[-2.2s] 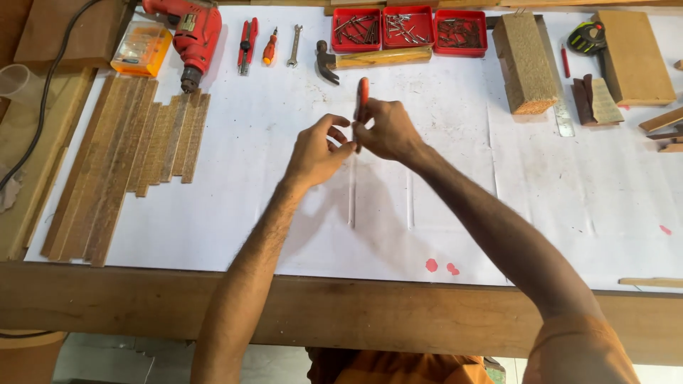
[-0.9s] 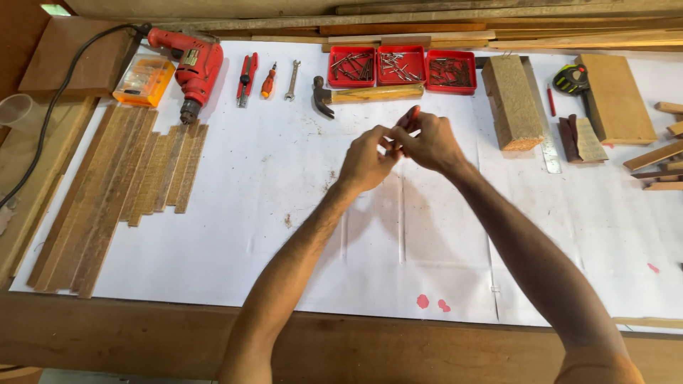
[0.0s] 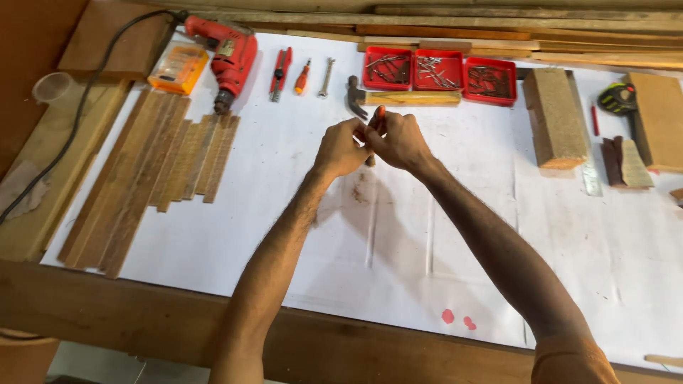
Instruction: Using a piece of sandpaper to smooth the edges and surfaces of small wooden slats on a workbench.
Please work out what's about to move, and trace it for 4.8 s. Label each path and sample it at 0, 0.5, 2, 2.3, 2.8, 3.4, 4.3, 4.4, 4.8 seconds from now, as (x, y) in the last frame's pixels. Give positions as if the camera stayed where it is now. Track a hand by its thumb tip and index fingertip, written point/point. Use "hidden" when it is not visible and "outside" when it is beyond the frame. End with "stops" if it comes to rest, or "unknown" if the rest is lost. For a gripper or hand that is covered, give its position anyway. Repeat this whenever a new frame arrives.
paintbrush with orange-tipped wooden handle: (375, 130) (294, 128) outside outside (228, 139) (318, 79) (330, 81) stops
grey-brown cloth rag: (21, 192) (21, 192) (0, 168) (32, 133) (253, 143) (346, 101) (532, 122) (545, 132) (500, 161)
left hand: (374, 146)/(367, 137) (288, 143)/(280, 135) outside outside (211, 145)/(211, 130) (316, 106)/(310, 86) (430, 141)/(432, 126) (453, 154)/(457, 139) (441, 171)/(446, 158)
right hand: (363, 129)/(373, 136) (272, 137)/(281, 134) outside/(8, 154) (26, 122)/(11, 114) (208, 112)/(227, 136) (315, 67)/(323, 87) (536, 121)/(546, 106) (546, 135)/(557, 126) (496, 170)/(503, 149)

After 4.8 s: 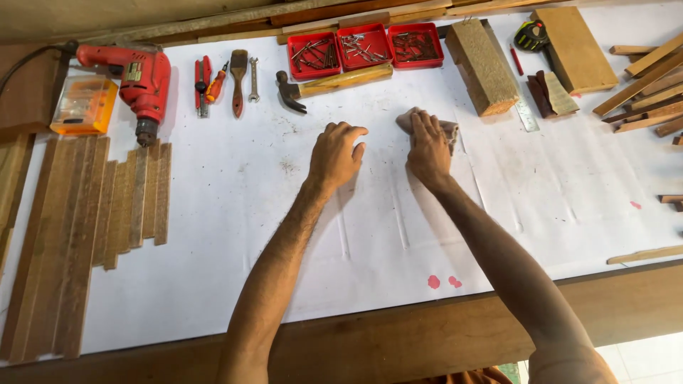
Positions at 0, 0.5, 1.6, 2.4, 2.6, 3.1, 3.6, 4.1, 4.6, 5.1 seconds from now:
grey-brown cloth rag: (418, 124) (272, 213) (398, 168) (352, 117) (419, 87) (360, 96) (236, 193) (231, 149) (237, 141) (177, 228)
left hand: (364, 147)/(365, 133) (229, 219)/(235, 210) (353, 183)/(361, 175) (306, 151)/(313, 140) (350, 116)/(355, 107) (287, 112)/(290, 105) (216, 176)/(220, 165) (188, 194)/(191, 182) (185, 176)/(192, 166) (146, 223)/(152, 211)
right hand: (416, 133)/(417, 112) (250, 232)/(240, 220) (400, 176)/(405, 167) (356, 122)/(358, 120) (425, 90)/(426, 89) (360, 107)/(362, 98) (234, 203)/(230, 193) (232, 148)/(233, 143) (241, 147)/(242, 139) (181, 224)/(173, 219)

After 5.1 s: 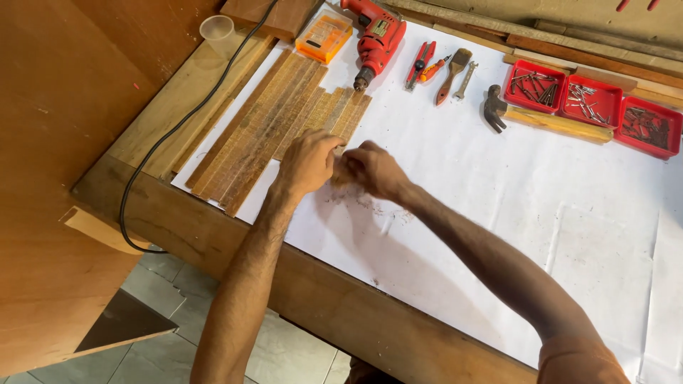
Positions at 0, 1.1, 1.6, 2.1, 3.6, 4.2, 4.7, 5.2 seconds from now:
grey-brown cloth rag: (345, 169) (338, 208) (426, 195) (303, 207) (494, 198) (284, 220) (278, 203) (277, 229)
left hand: (334, 151)/(343, 144) (333, 183)/(343, 173) (386, 196)/(405, 187) (292, 199)/(303, 188) (387, 187)/(393, 179) (268, 191)/(274, 184) (259, 189)/(266, 182) (266, 147)/(267, 143)
right hand: (351, 167)/(346, 159) (342, 215)/(332, 199) (425, 206)/(425, 203) (296, 214)/(303, 210) (497, 216)/(497, 204) (280, 229)/(282, 215) (269, 220)/(267, 209) (290, 164)/(287, 160)

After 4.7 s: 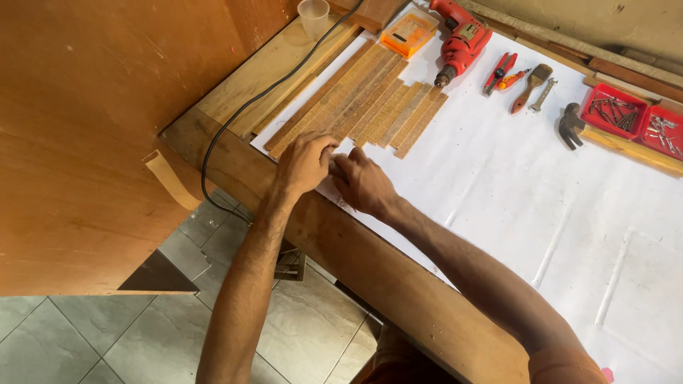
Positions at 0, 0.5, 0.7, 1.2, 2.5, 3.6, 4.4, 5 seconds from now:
grey-brown cloth rag: (337, 169) (332, 193) stops
long thin wooden slat: (326, 99) (326, 99) (326, 99) (315, 84) (408, 86) (624, 217) (624, 225) (631, 229)
left hand: (328, 150)/(335, 145) (338, 116)/(339, 112) (332, 98)/(328, 87) (328, 95)/(322, 86) (398, 102)/(400, 83) (599, 223)/(608, 208) (597, 214)/(602, 202) (548, 178)/(550, 169)
right hand: (333, 178)/(331, 169) (359, 134)/(355, 130) (366, 106)/(363, 102) (335, 93)/(327, 77) (424, 99)/(421, 85) (624, 238)/(631, 223) (621, 233)/(625, 221) (568, 188)/(569, 177)

